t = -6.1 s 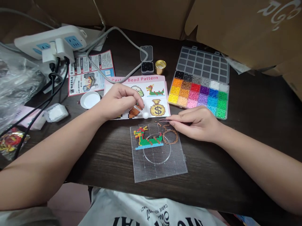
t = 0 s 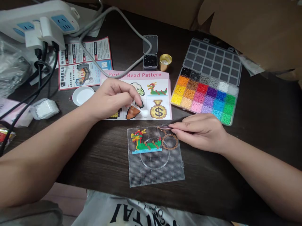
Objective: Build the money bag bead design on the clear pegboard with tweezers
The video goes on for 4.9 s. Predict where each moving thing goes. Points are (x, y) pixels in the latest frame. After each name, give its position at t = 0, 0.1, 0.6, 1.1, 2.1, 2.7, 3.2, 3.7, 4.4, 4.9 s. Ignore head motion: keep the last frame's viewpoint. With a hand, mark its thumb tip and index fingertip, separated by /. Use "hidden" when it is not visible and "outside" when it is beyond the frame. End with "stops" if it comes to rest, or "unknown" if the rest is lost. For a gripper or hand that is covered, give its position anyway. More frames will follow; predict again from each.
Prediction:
pink tweezers: (174, 129) (174, 129) (178, 129) (185, 132) (184, 131) (191, 136) (190, 136) (192, 133) (189, 132) (187, 131)
right hand: (176, 133)/(169, 130) (176, 133)/(168, 130) (181, 133)/(173, 131) (188, 136)/(180, 133) (187, 136)/(179, 131) (190, 139)/(182, 136) (191, 139)/(184, 136) (192, 138)/(184, 132) (191, 136)/(184, 135) (190, 136)/(184, 134)

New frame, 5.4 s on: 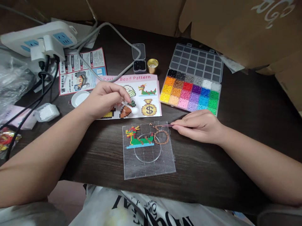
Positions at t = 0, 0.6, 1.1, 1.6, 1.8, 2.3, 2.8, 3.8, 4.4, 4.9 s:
pink tweezers: (174, 126) (167, 127) (166, 127) (170, 125) (173, 124) (175, 126) (174, 126) (180, 121) stops
right hand: (177, 129)/(171, 128) (168, 131)/(161, 129) (168, 131)/(163, 131) (172, 130)/(166, 130) (179, 128)/(172, 128) (177, 129)/(171, 129) (178, 129)/(171, 129) (178, 121)/(176, 124) (178, 123)/(176, 124) (176, 125)/(174, 125)

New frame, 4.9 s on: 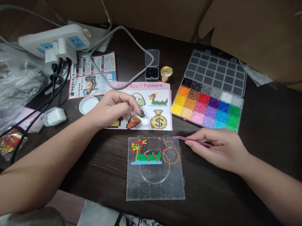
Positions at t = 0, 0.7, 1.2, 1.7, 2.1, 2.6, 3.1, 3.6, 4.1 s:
pink tweezers: (192, 141) (192, 140) (182, 142) (178, 142) (177, 143) (186, 146) stops
right hand: (189, 145)/(187, 144) (189, 143)/(188, 143) (178, 145)/(178, 145) (175, 146)/(175, 146) (175, 146)/(174, 147) (183, 149)/(184, 151) (187, 151)/(188, 155) stops

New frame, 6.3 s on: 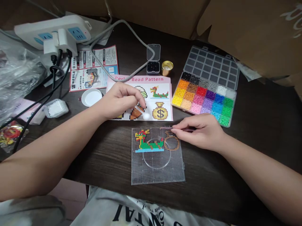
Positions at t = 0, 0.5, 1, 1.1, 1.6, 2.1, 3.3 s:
pink tweezers: (177, 129) (177, 129) (177, 128) (177, 128) (177, 129) (178, 128) (192, 135)
right hand: (174, 132)/(173, 133) (174, 132)/(173, 133) (173, 132)/(172, 132) (173, 132)/(172, 132) (173, 132)/(172, 133) (176, 130)/(175, 133) (189, 137)/(191, 141)

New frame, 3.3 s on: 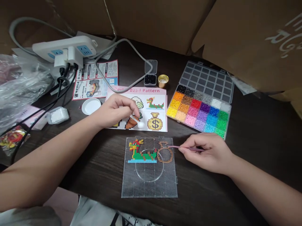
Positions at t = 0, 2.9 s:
pink tweezers: (185, 148) (172, 140)
right hand: (182, 150)/(184, 154) (168, 143)/(169, 144)

